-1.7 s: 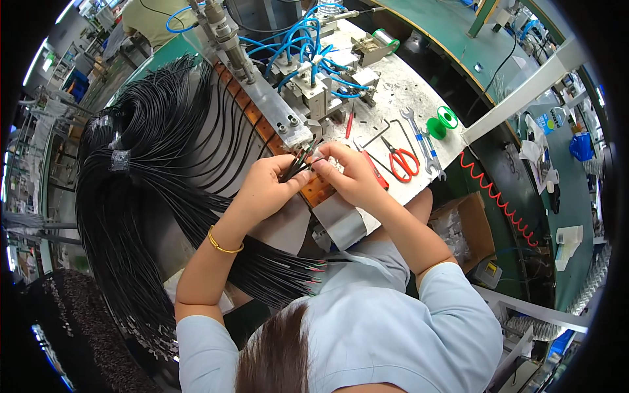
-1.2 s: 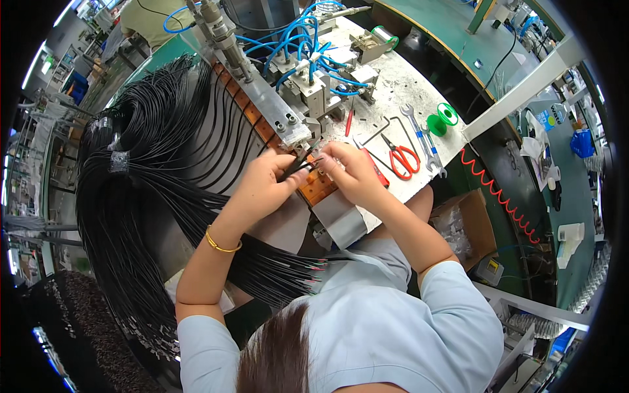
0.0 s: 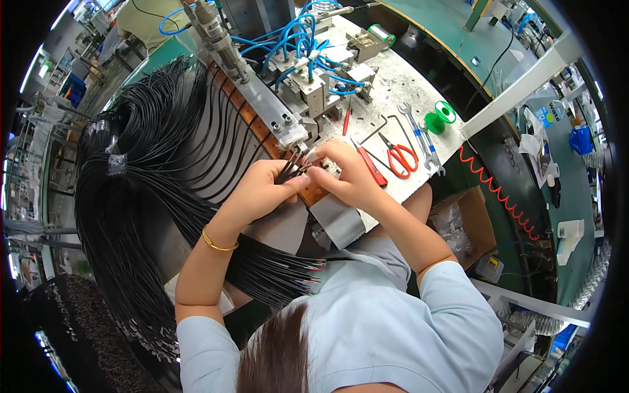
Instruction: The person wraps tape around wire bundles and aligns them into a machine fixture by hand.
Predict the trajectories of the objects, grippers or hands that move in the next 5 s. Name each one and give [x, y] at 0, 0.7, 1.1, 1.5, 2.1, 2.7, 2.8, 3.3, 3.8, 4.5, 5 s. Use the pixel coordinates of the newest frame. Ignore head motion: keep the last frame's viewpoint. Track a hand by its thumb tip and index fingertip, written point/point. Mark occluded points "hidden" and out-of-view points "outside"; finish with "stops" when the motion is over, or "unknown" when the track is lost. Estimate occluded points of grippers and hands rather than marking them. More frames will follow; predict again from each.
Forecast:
small bunch of black cables: [288, 172] [284, 170] [268, 161] [283, 168] [292, 174] [286, 172] [287, 172] [278, 170] [283, 170] [289, 174] [281, 166]
left hand: [305, 182]/[295, 193] [301, 173]/[294, 179] [289, 164]/[280, 172] [294, 174]/[282, 176] [305, 181]/[297, 185] [303, 172]/[298, 174] [305, 172]/[302, 173] [297, 176]/[291, 181] [299, 172]/[289, 174] [303, 172]/[294, 181] [296, 167]/[291, 170]

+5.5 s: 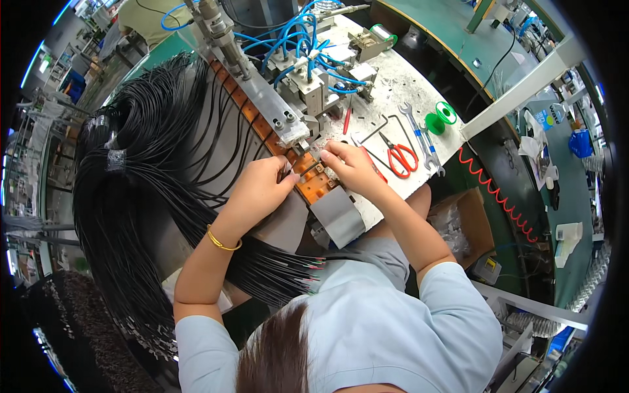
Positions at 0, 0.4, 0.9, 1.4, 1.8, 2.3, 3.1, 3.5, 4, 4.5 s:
small bunch of black cables: [283, 173] [287, 169] [287, 169] [281, 160] [280, 170] [284, 168] [290, 169] [290, 168] [286, 172] [284, 174]
left hand: [298, 176]/[285, 178] [304, 174]/[296, 175] [305, 176]/[300, 179] [300, 165]/[298, 170] [295, 173]/[289, 177] [301, 171]/[293, 176] [301, 172]/[296, 176] [304, 167]/[299, 173] [298, 177]/[288, 178] [294, 179]/[285, 178]
right hand: [323, 155]/[328, 160] [319, 157]/[324, 157] [314, 170]/[316, 163] [321, 158]/[326, 159] [326, 152]/[333, 157] [325, 155]/[333, 159] [315, 171]/[320, 167] [317, 159]/[322, 161] [329, 151]/[331, 155] [323, 155]/[331, 157]

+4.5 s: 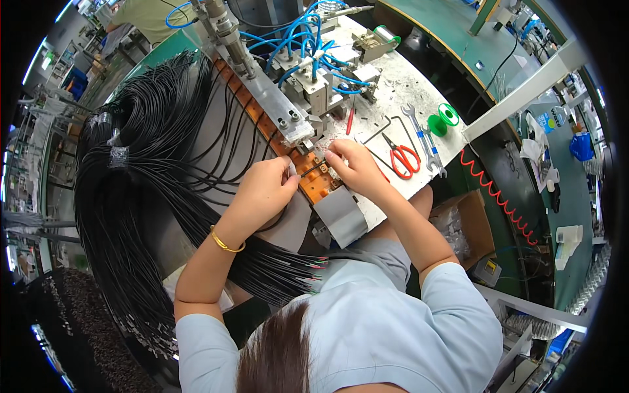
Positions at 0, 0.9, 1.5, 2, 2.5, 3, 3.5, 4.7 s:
small bunch of black cables: hidden hidden hidden [306, 198] [289, 168] [289, 174] stops
left hand: [298, 179]/[289, 178] [311, 172]/[304, 177] [312, 185]/[307, 180] [321, 221]/[311, 213] [304, 172]/[291, 180] [311, 182]/[299, 189] [311, 180]/[302, 183] [296, 177]/[292, 170]
right hand: [327, 155]/[334, 157] [318, 171]/[323, 167] [327, 159]/[330, 164] [327, 156]/[334, 158] [326, 151]/[330, 161] [318, 174]/[319, 170] [319, 178]/[320, 169] [327, 152]/[335, 159]

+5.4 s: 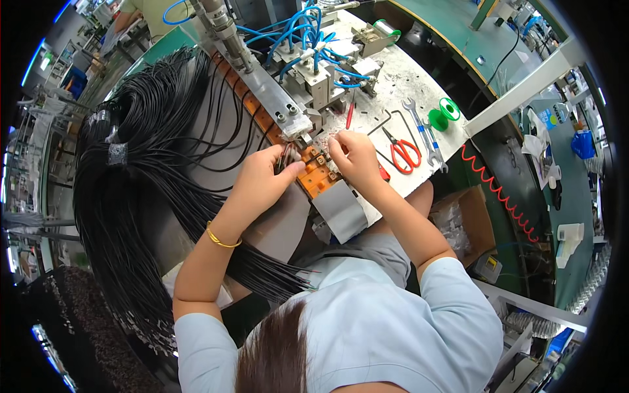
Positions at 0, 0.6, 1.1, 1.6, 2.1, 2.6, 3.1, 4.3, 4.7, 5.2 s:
left hand: [298, 165]/[290, 163] [305, 164]/[296, 170] [295, 160]/[288, 162] [297, 165]/[287, 159] [310, 171]/[303, 176] [310, 168]/[303, 173] [312, 170]/[305, 170] [308, 173]/[299, 179] [309, 167]/[303, 173] [302, 161]/[295, 167]
right hand: [328, 146]/[336, 150] [314, 165]/[317, 159] [319, 151]/[325, 155] [322, 148]/[333, 153] [317, 164]/[318, 158] [319, 168]/[318, 156] [321, 161]/[321, 157] [316, 166]/[316, 159] [320, 165]/[321, 157] [322, 155]/[328, 155]

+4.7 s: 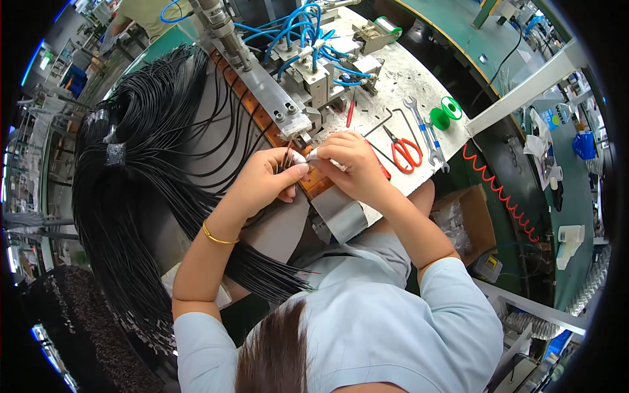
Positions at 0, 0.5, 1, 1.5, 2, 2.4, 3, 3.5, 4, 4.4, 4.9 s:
left hand: [308, 168]/[302, 174] [300, 161]/[293, 167] [294, 168]/[288, 165] [307, 170]/[298, 176] [308, 169]/[302, 172] [309, 171]/[302, 172] [293, 169]/[285, 171] [294, 173]/[283, 170] [300, 167]/[286, 173] [309, 178]/[299, 186] [303, 170]/[295, 176]
right hand: [319, 165]/[320, 157] [321, 155]/[327, 154] [325, 149]/[333, 152] [317, 159]/[320, 154] [319, 163]/[318, 155] [318, 160]/[319, 155] [331, 149]/[336, 149] [330, 150]/[335, 151] [327, 149]/[334, 148] [314, 168]/[314, 162] [316, 165]/[317, 162]

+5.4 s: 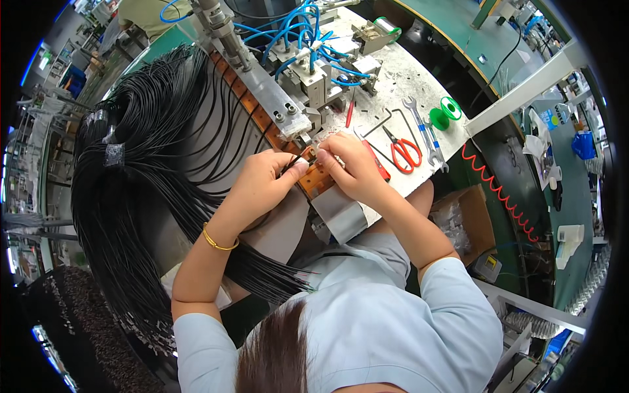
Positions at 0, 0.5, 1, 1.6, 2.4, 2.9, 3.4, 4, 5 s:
small bunch of black cables: [290, 165] [278, 161] [288, 163] [291, 166] [289, 166] [288, 165] [285, 163] [294, 165] [303, 165]
left hand: [305, 165]/[298, 173] [295, 159]/[283, 166] [303, 171]/[297, 175] [310, 171]/[303, 171] [298, 172]/[288, 172] [303, 168]/[293, 166] [303, 167]/[294, 167] [306, 170]/[301, 173] [293, 156]/[291, 159]
right hand: [319, 154]/[322, 157] [324, 148]/[333, 152] [318, 155]/[323, 152] [318, 158]/[319, 153] [326, 149]/[333, 153] [326, 148]/[332, 153] [330, 153]/[334, 148] [318, 164]/[320, 161] [326, 145]/[328, 149]

